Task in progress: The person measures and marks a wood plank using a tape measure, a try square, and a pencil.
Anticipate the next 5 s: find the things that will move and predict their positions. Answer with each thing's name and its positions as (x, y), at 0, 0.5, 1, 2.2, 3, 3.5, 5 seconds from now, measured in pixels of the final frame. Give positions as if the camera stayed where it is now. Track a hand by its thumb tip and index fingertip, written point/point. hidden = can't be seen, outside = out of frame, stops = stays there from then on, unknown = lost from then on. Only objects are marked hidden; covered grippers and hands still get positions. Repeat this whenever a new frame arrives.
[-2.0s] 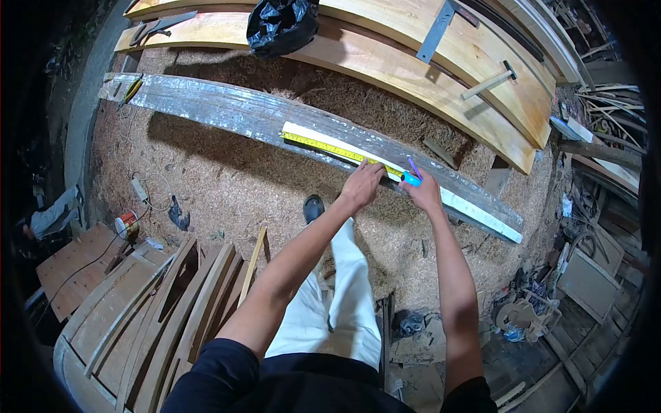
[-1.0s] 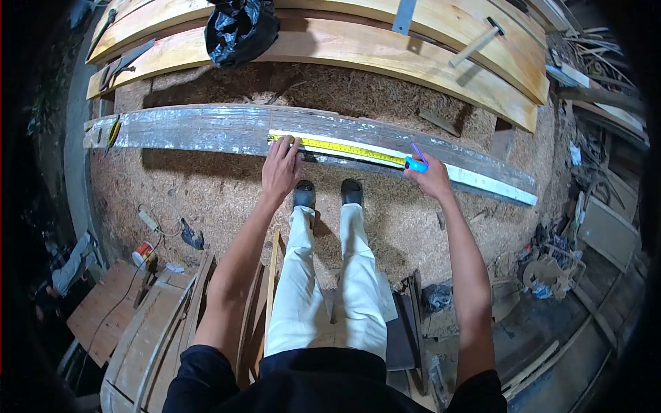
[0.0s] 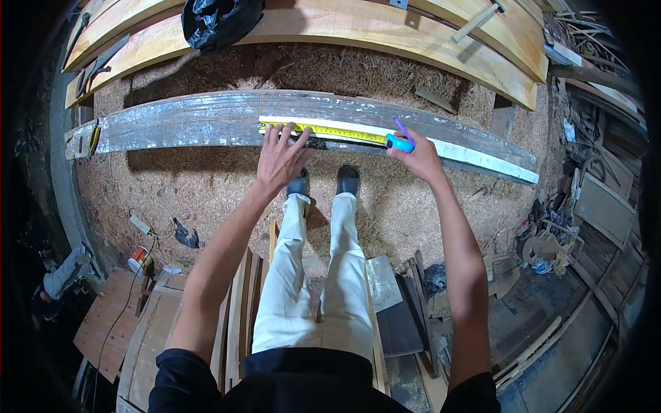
left hand: (307, 152)/(309, 127) (325, 144)/(307, 130) (327, 139)/(307, 130) (338, 137)/(306, 129) (345, 139)/(306, 125) (361, 139)/(305, 128) (366, 140)/(308, 127)

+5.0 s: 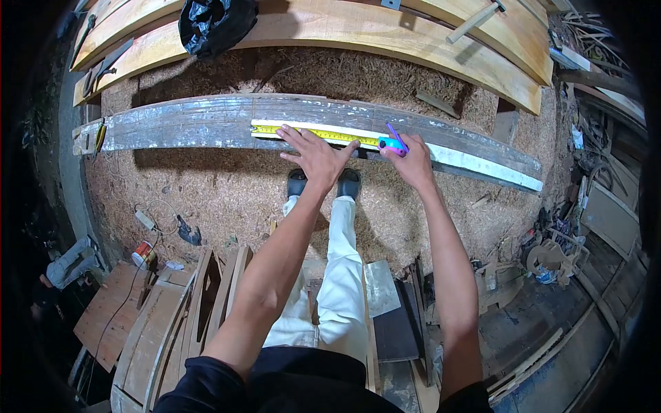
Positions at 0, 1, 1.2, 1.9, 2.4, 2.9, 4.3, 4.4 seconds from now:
blue and pink tape measure: (393, 146) hidden hidden (393, 146) (393, 145) (393, 146) (383, 142) (378, 143)
purple pencil: (397, 137) (379, 170) (381, 169) (359, 177) (371, 173) (366, 167) (388, 145) (382, 146)
right hand: (384, 152)/(393, 139) (368, 159)/(373, 158) (374, 154)/(372, 153) (360, 171)/(356, 166) (362, 159)/(367, 159) (360, 155)/(365, 155) (383, 148)/(382, 131) (376, 149)/(376, 132)

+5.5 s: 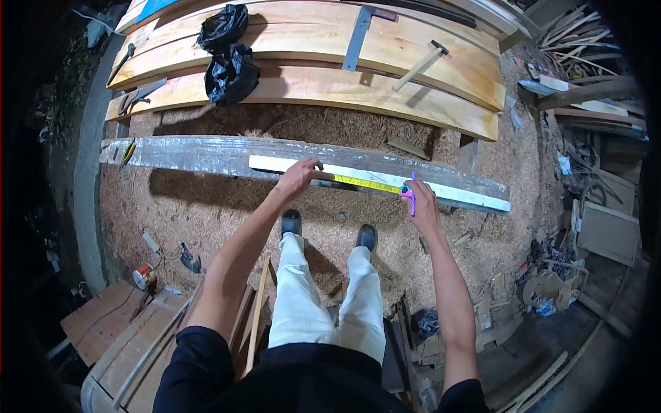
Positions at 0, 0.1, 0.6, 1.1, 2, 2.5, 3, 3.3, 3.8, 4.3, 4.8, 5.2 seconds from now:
blue and pink tape measure: (408, 192) (411, 189) (416, 183) (415, 185) (416, 186) (420, 187) (420, 188) (414, 188) (413, 189) (416, 189) (420, 187) (424, 187)
purple pencil: (413, 194) (418, 190) (424, 184) (426, 186) (426, 188) (427, 192) (427, 192) (421, 191) (421, 193) (423, 193) (427, 191) (431, 192)
left hand: (312, 175)/(331, 174) (322, 172)/(332, 167) (322, 166)/(325, 162) (324, 169)/(325, 164) (328, 172)/(329, 168) (327, 173)/(336, 172) stops
right hand: (407, 198)/(408, 183) (411, 195)/(413, 180) (417, 188)/(416, 176) (417, 191)/(417, 179) (417, 191)/(417, 179) (420, 194)/(420, 181) (420, 195)/(420, 182) (415, 194)/(414, 181) (414, 196)/(414, 184) (416, 195)/(416, 183) (421, 192)/(420, 180) (424, 192)/(423, 180)

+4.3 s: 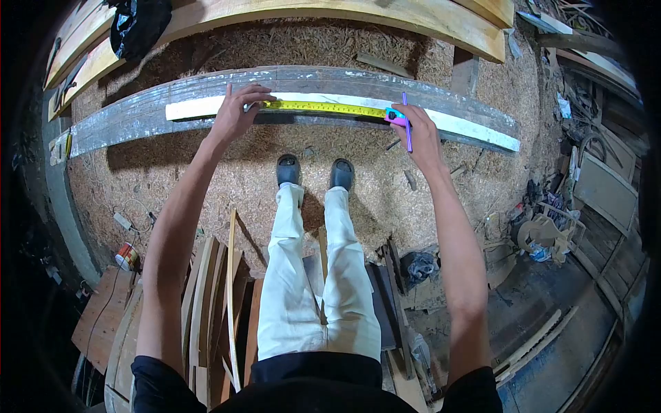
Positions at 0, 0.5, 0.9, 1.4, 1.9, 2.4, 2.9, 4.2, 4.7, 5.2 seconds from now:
left hand: (258, 103)/(272, 99) (258, 103)/(270, 100) (259, 103)/(271, 100) (258, 104)/(272, 99) (259, 103)/(273, 98) (258, 103)/(274, 98) (257, 103)/(266, 101) (261, 113)/(266, 107) (276, 113)/(286, 105) (369, 118)/(368, 111)

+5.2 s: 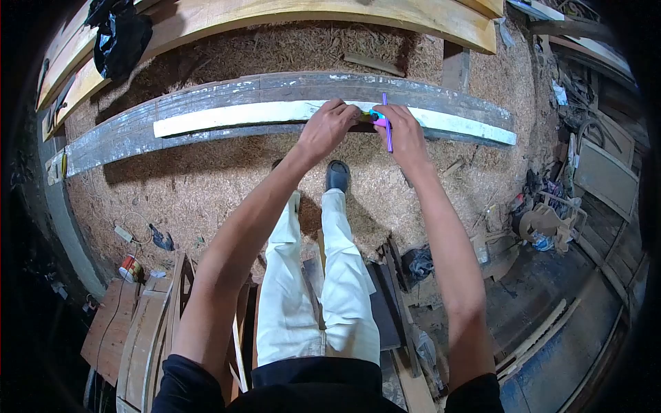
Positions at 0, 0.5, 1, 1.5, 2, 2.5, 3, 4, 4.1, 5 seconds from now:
blue and pink tape measure: (379, 118) (373, 117) (383, 110) (394, 90) (389, 93) (361, 159) stops
purple pencil: (387, 123) (389, 123) (400, 115) (407, 93) (409, 89) (417, 120) (392, 141) (387, 143) (387, 143) (423, 267)
left hand: (355, 123)/(354, 116) (348, 135)/(353, 118) (354, 141)/(363, 116) (357, 138)/(367, 113) (355, 136)/(366, 114) (355, 136)/(367, 113) (350, 135)/(366, 114) (346, 135)/(367, 114) (345, 135)/(367, 113) (217, 271)/(215, 272)
right hand: (381, 126)/(379, 110) (381, 127)/(378, 109) (391, 119)/(390, 101) (406, 94)/(403, 81) (403, 90)/(399, 78) (411, 110)/(411, 101) (381, 128)/(385, 128) (377, 130)/(381, 130) (376, 130)/(380, 129) (410, 268)/(414, 268)

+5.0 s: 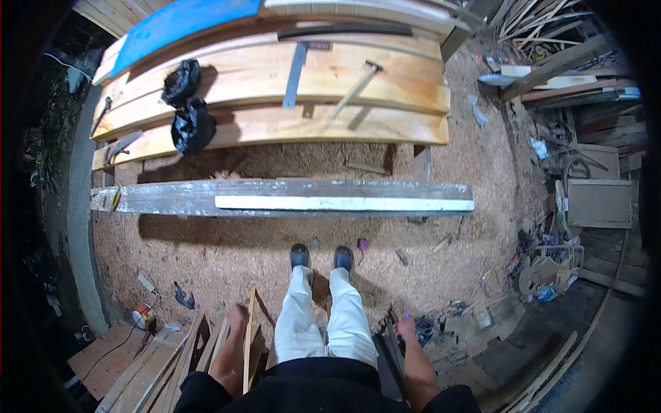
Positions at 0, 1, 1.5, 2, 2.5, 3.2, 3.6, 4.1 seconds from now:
purple pencil: (407, 314) (408, 313) (392, 302) (363, 282) (342, 217) (343, 153) (365, 144) (237, 167)
steel try square with dark red handle: (296, 71) (296, 71) (296, 71) (296, 71) (296, 71) (295, 66) (268, 86) (220, 157)
left hand: (246, 310)/(243, 311) (220, 296)/(222, 301) (224, 303)/(215, 296) (209, 274)/(204, 265) (232, 157)/(228, 147) (294, 95)/(283, 91) (248, 118)/(241, 108) (176, 193)/(179, 166)
right hand: (396, 314)/(400, 316) (396, 313)/(394, 317) (382, 305)/(382, 306) (358, 277)/(359, 279) (331, 206)/(337, 202) (341, 144)/(340, 135) (364, 140)/(362, 129) (217, 159)/(227, 181)

